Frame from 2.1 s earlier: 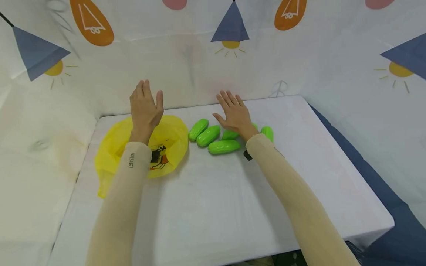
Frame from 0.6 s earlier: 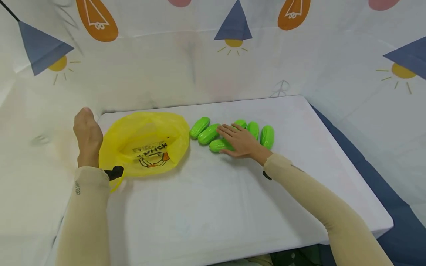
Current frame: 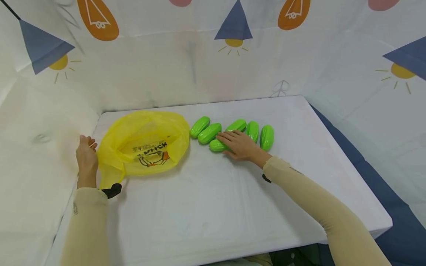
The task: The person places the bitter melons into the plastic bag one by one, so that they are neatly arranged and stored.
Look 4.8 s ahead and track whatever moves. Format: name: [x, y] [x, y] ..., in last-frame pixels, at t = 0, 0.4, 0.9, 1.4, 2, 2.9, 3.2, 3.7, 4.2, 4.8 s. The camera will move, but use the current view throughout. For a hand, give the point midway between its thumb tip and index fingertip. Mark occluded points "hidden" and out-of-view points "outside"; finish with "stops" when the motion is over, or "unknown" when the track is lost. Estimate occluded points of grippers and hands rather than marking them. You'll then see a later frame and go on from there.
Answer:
green bitter melon: [222, 145] [222, 145] [221, 145] [219, 148] [222, 148] [221, 146] [220, 144] [210, 129] [194, 121] [156, 138]
left hand: [83, 136] [86, 146] [87, 150] [88, 149] [87, 150] [86, 150] [87, 150] [91, 150] [103, 151] [103, 151]
right hand: [220, 145] [220, 145] [221, 144] [222, 145] [223, 142] [220, 147] [219, 144] [208, 129] [191, 121] [153, 138]

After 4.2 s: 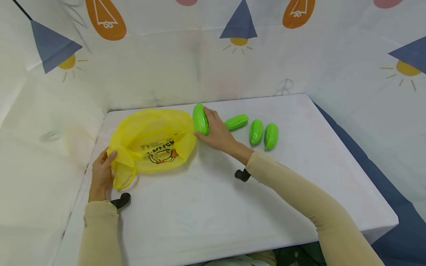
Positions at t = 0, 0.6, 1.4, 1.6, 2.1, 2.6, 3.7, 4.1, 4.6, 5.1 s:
green bitter melon: [200, 120] [165, 137] [147, 148] [147, 147] [145, 146] [142, 147] [144, 148] stops
right hand: [198, 120] [161, 137] [143, 149] [144, 146] [141, 145] [138, 146] [139, 148] [155, 130] [201, 104] [219, 118]

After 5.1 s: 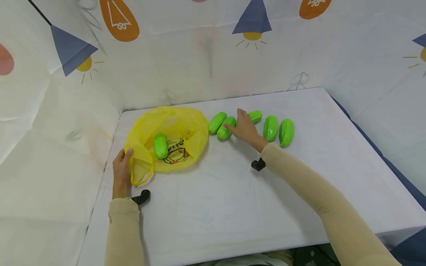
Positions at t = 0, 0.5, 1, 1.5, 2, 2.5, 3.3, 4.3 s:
green bitter melon: [226, 129] [225, 128] [224, 128] [225, 128] [225, 129] [226, 128] [220, 116] [168, 129]
right hand: [232, 116] [225, 128] [224, 127] [225, 128] [225, 128] [226, 128] [219, 116] [165, 132]

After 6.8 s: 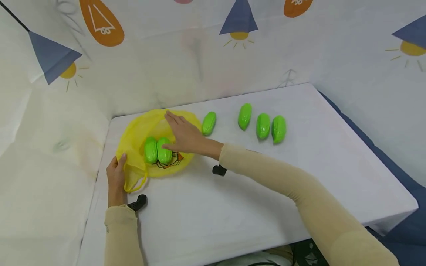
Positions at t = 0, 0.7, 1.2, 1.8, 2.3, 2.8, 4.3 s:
green bitter melon: [245, 116] [245, 116] [245, 116] [243, 117] [243, 117] [244, 118] [225, 134]
right hand: [162, 131] [213, 87] [243, 107] [243, 118] [244, 117] [244, 119] [225, 133]

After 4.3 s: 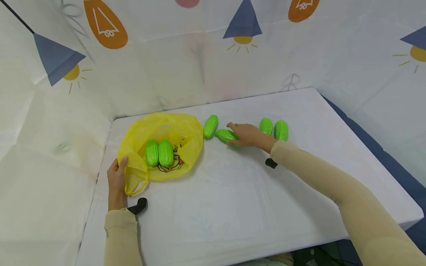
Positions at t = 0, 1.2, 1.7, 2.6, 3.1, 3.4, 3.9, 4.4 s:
green bitter melon: [228, 137] [224, 143] [224, 143] [206, 127] [170, 138] [164, 153] [177, 151] [178, 150]
right hand: [227, 137] [222, 146] [224, 142] [205, 128] [167, 139] [160, 152] [173, 152] [177, 152]

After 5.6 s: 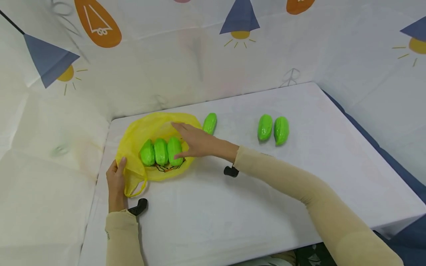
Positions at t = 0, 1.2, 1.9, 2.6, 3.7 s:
green bitter melon: [210, 124] [209, 127] [214, 127] [213, 128] [155, 124]
right hand: [171, 140] [208, 128] [212, 127] [210, 127] [150, 123]

